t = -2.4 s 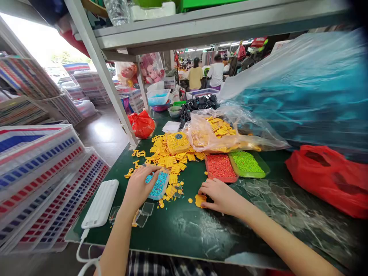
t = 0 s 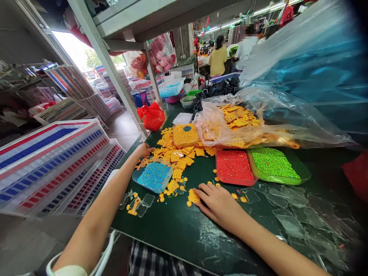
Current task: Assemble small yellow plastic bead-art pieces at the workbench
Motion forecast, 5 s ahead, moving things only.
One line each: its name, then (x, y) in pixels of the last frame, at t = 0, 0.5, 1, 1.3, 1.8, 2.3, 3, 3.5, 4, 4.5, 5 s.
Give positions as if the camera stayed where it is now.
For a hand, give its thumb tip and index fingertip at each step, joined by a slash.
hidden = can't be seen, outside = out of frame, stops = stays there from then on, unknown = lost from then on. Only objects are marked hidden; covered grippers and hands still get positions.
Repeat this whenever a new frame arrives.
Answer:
yellow slotted plastic bead frame: (194, 196) (196, 190) (199, 193) (200, 194) (201, 196) (204, 195) (197, 193) stops
yellow plastic ring connector: (151, 151) (150, 144) hidden hidden hidden hidden (187, 191) (187, 191) (187, 192) (186, 191) (189, 193)
left hand: (156, 150)/(150, 151) (156, 146)/(155, 143) (195, 186)/(199, 190) (193, 200)/(206, 193) (190, 208)/(205, 190) (205, 213)/(207, 189) (154, 174)/(154, 174) (154, 171)/(153, 174) (155, 169)/(154, 171) (154, 168)/(152, 173) (191, 183)/(188, 185)
right hand: (197, 201)/(193, 193) (198, 196)/(200, 188) (200, 198)/(200, 194) (205, 203)/(202, 196) (198, 198)/(200, 192) (206, 198)/(203, 193) (201, 198)/(199, 191) (200, 200)/(200, 191) stops

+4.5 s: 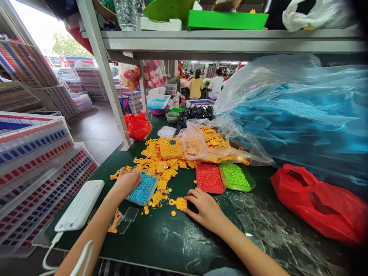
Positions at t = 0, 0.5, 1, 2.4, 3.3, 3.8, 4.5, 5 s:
yellow slotted plastic bead frame: (181, 203) (181, 205) (183, 205) (181, 205) (183, 206) (182, 197) (184, 194) (185, 195)
yellow plastic ring connector: (172, 202) (175, 203) hidden (172, 203) (173, 197) (174, 195) (176, 191) hidden
left hand: (139, 179)/(136, 185) (179, 193)/(175, 195) (183, 197)/(182, 199) (142, 176)/(140, 179) (186, 198)/(185, 201) (176, 161)/(174, 163) (175, 146)/(172, 148) (188, 188)/(185, 189)
right hand: (186, 210)/(184, 202) (185, 211)/(185, 201) (185, 211)/(184, 201) (184, 212)/(185, 204) (184, 212)/(187, 204) (185, 204)/(188, 199) (188, 199)/(191, 199) (221, 166)/(217, 167)

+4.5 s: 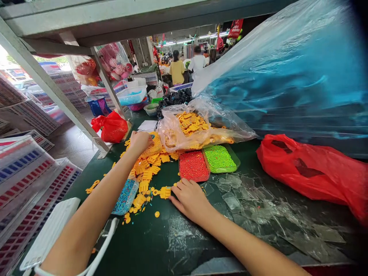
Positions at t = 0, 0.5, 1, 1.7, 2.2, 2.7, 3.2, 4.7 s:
left hand: (152, 142)/(149, 145) (167, 186)/(167, 187) (168, 188)/(169, 192) (164, 196)/(167, 202) (172, 199)/(170, 205) (170, 195)/(170, 201) (169, 192)/(168, 200) (170, 188)/(171, 190)
right hand: (170, 197)/(174, 196) (196, 156)/(194, 156) (177, 181)/(176, 179) (163, 198)/(162, 197) (168, 198)/(171, 199) (170, 193)/(171, 196) (167, 193)/(170, 192) (181, 192)/(183, 194)

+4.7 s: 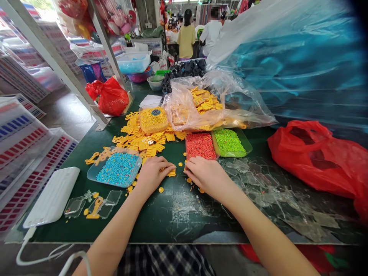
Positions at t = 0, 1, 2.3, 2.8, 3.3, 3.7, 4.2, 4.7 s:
right hand: (186, 171)/(189, 173) (187, 173)/(187, 175) (155, 258)/(163, 251) unknown

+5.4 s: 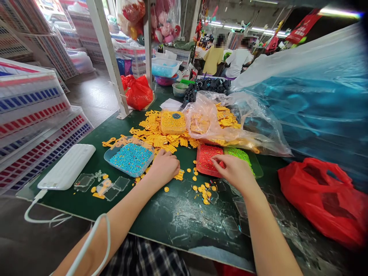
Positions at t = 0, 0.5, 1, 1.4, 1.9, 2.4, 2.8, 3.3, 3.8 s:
left hand: (178, 165)/(175, 171) (178, 164)/(175, 170) (176, 167)/(174, 169) (174, 163)/(174, 164) (179, 168)/(177, 170) (179, 156)/(177, 163) (146, 145)/(144, 157) (178, 118)/(175, 120) (183, 117)/(179, 118)
right hand: (213, 160)/(212, 162) (212, 161)/(211, 163) (200, 167)/(199, 168) (189, 181)/(187, 183) (186, 186)/(184, 188) (186, 184)/(186, 187) (187, 181)/(188, 186) (189, 180)/(192, 186) (190, 179)/(193, 184)

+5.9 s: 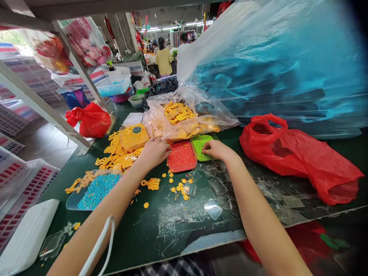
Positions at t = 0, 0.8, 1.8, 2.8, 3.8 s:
left hand: (170, 151)/(170, 153) (173, 155)/(171, 159) (155, 182)/(155, 184) (156, 187)/(159, 185) (158, 184)/(157, 185)
right hand: (203, 151)/(203, 153) (211, 138)/(204, 137) (201, 154)/(201, 154) (188, 148)/(193, 150) (161, 188)/(165, 187)

